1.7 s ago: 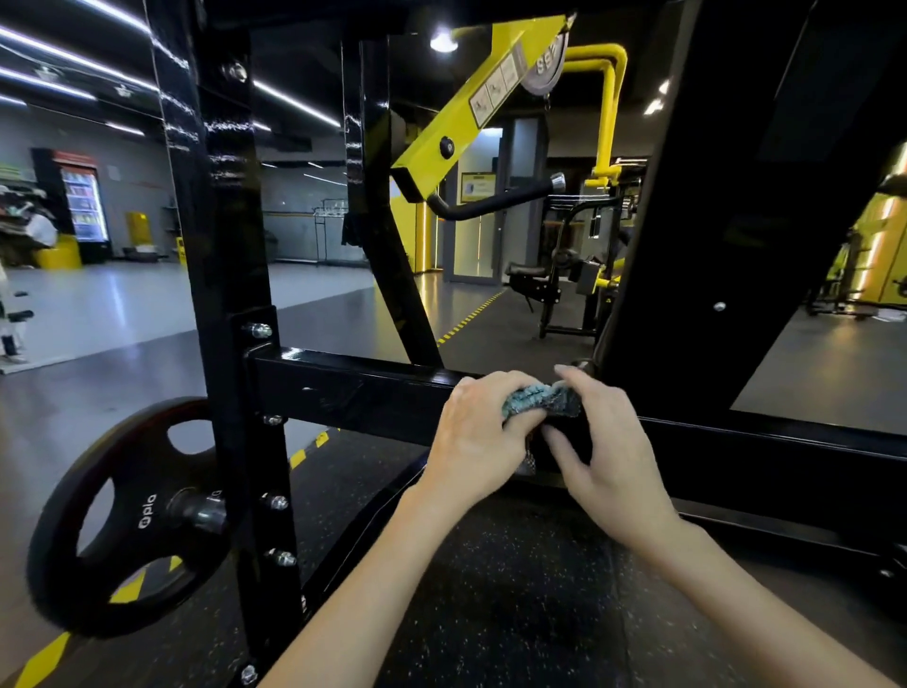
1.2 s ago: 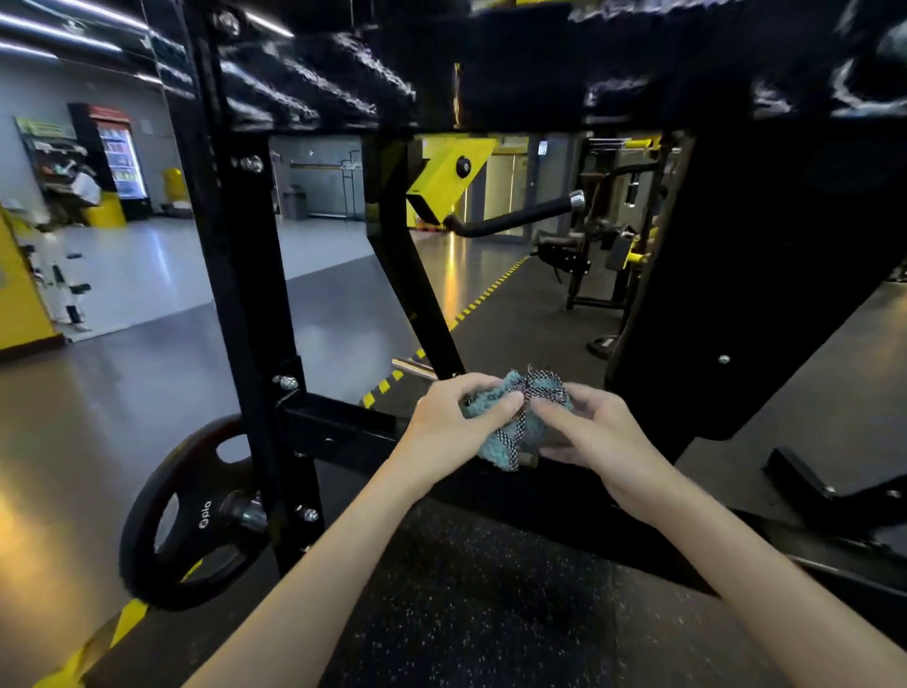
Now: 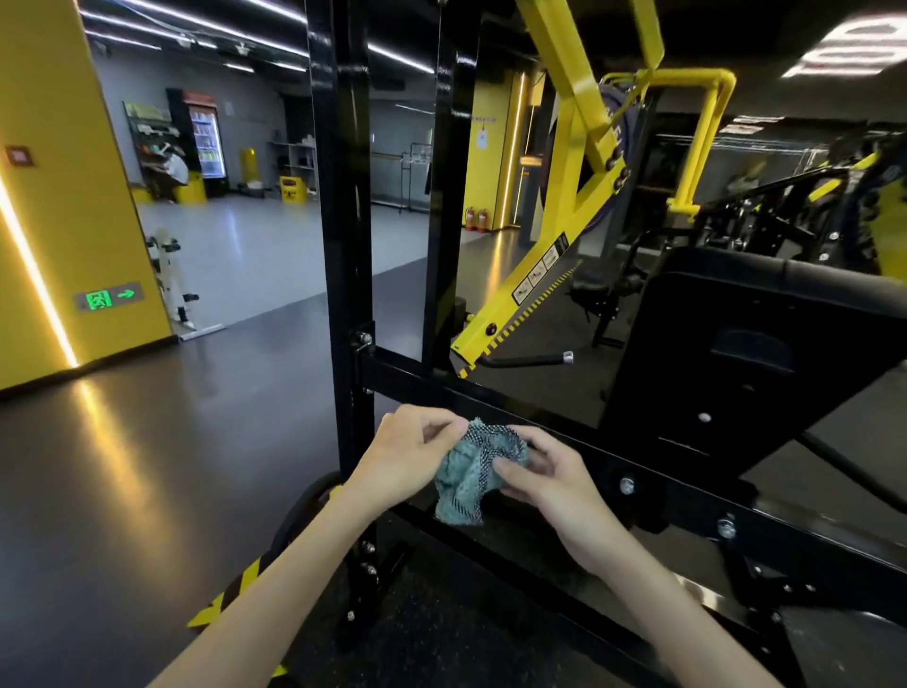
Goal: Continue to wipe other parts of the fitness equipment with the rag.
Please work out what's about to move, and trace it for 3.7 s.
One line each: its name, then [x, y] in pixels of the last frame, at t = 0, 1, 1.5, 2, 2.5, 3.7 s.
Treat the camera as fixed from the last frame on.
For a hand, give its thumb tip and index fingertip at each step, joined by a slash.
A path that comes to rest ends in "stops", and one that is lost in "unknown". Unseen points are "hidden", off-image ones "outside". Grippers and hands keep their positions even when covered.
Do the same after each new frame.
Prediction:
teal cleaning rag: [475, 467] [331, 358] [426, 308] [398, 267] [397, 236] outside
left hand: [463, 420]/[474, 430] [297, 288]/[317, 288] [388, 297]/[402, 295] [400, 225]/[398, 227] [404, 230]/[387, 174] outside
right hand: [492, 462]/[490, 436] [358, 318]/[343, 327] [408, 283]/[416, 291] [404, 260]/[397, 259] [395, 210]/[380, 220] outside

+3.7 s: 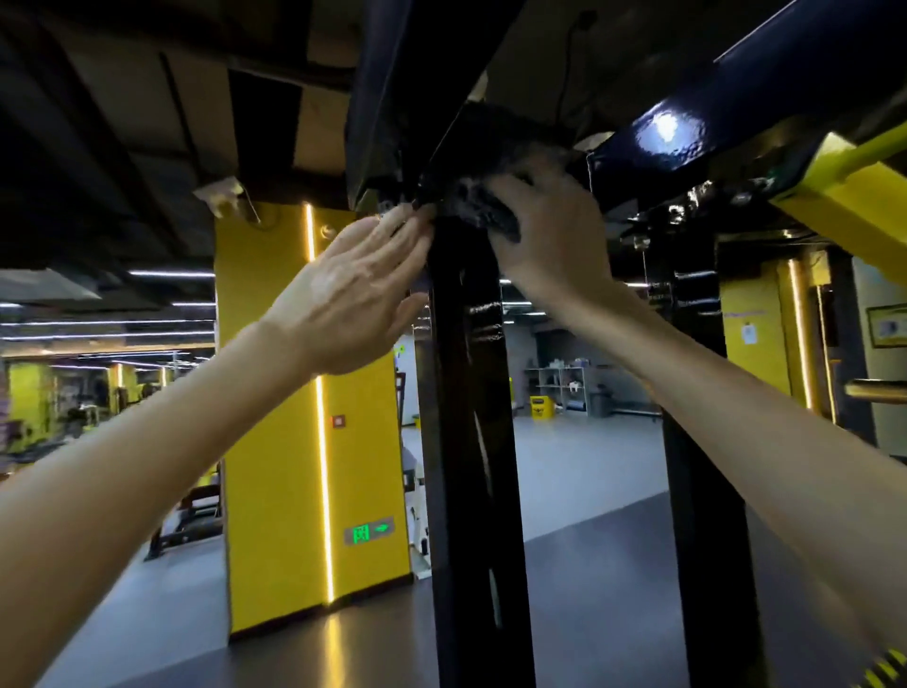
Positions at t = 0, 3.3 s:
teal cleaning rag: [485, 196] [476, 483]
left hand: [424, 293]/[421, 229] [429, 412]/[467, 358]
right hand: [492, 223]/[491, 197] [497, 489]/[475, 459]

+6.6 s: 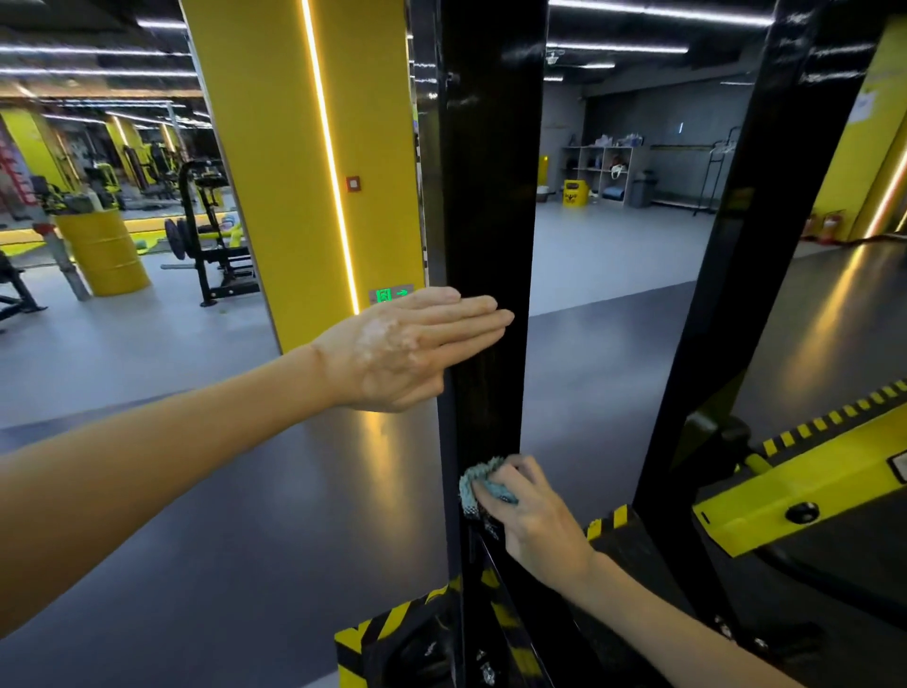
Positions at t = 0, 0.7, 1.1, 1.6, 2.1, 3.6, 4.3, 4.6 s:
teal cleaning rag: [488, 487] [574, 391] outside hidden hidden hidden hidden hidden
left hand: [445, 362]/[493, 321] [592, 338]/[603, 313] outside unknown
right hand: [509, 490]/[482, 473] [568, 366]/[548, 330] outside/[842, 585] unknown

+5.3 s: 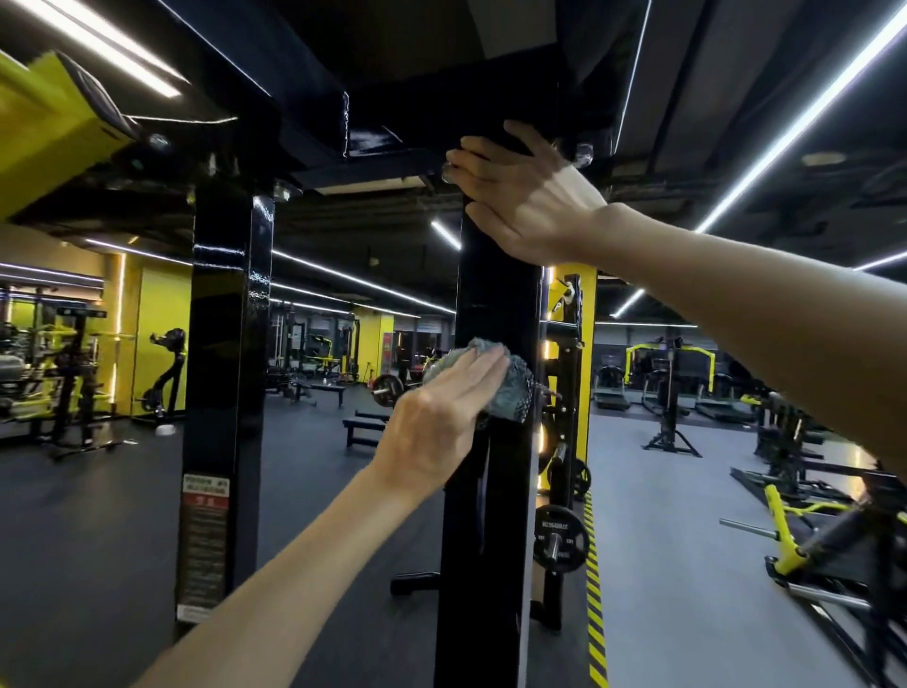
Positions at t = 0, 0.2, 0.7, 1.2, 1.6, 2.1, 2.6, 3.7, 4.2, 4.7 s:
teal cleaning rag: [489, 382] [499, 294] [493, 403] [480, 428] [480, 539] [477, 589] [475, 670] outside outside outside
left hand: [458, 403]/[490, 361] [469, 313]/[495, 274] [464, 414]/[489, 374] [450, 438]/[477, 400] [459, 542]/[493, 503] [452, 614]/[489, 563] outside/[487, 636] outside outside outside/[484, 666]
right hand: [471, 203]/[459, 164] [472, 202]/[462, 165] [463, 326]/[453, 286] [466, 355]/[450, 320] [464, 354]/[448, 320] [466, 358]/[454, 322] [467, 356]/[455, 320] [458, 443]/[448, 404] stops

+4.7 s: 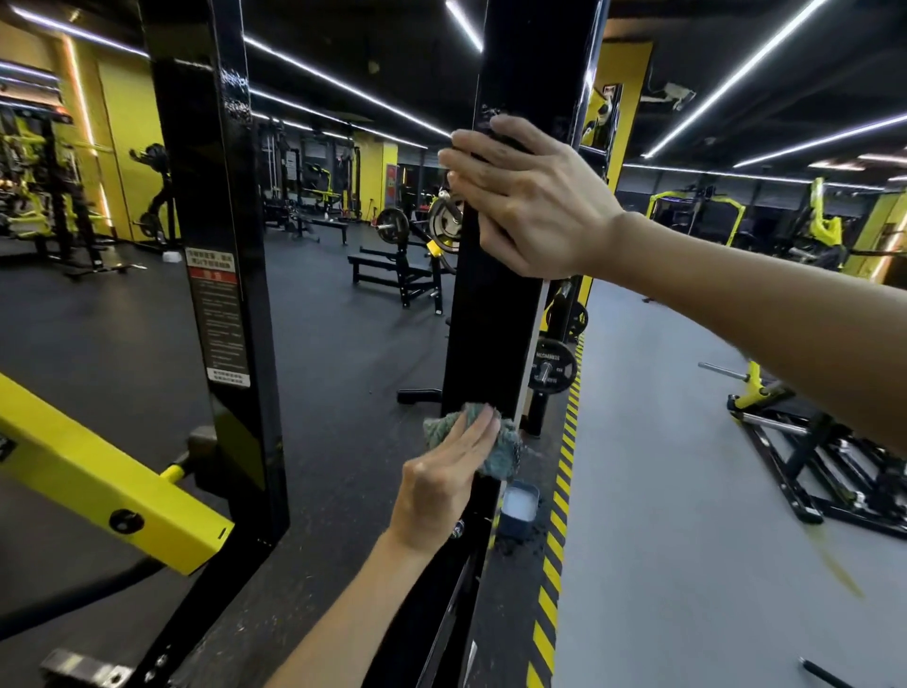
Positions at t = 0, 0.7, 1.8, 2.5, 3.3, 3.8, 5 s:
teal cleaning rag: [479, 441] [474, 460] [444, 416] [390, 350] hidden hidden hidden
left hand: [461, 461]/[485, 416] [457, 477]/[484, 434] [441, 408]/[443, 389] [379, 303]/[366, 291] unknown
right hand: [475, 203]/[465, 169] [467, 356]/[442, 305] [439, 342]/[435, 339] [419, 333]/[371, 294] unknown

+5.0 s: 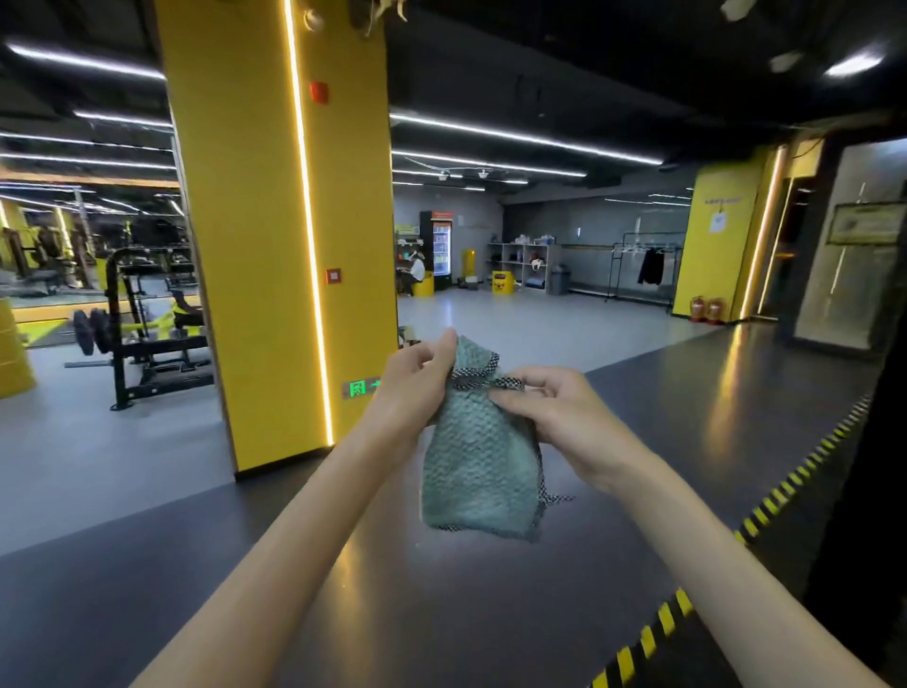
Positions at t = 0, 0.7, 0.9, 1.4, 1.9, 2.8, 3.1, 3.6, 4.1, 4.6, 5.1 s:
teal cleaning rag: [482, 447] [513, 393] [560, 392] [663, 383] [688, 378] [759, 295] [813, 231] outside outside outside outside
left hand: [456, 326]/[476, 363] [521, 375]/[521, 351] [570, 370]/[570, 359] [670, 345]/[672, 349] [703, 370]/[703, 350] [786, 252]/[789, 239] [851, 188]/[885, 172] outside outside outside outside
right hand: [485, 394]/[478, 393] [512, 382]/[524, 350] [575, 382]/[576, 382] [653, 382]/[675, 368] [688, 343]/[711, 367] [752, 289]/[800, 259] [809, 220]/[814, 187] outside outside outside outside

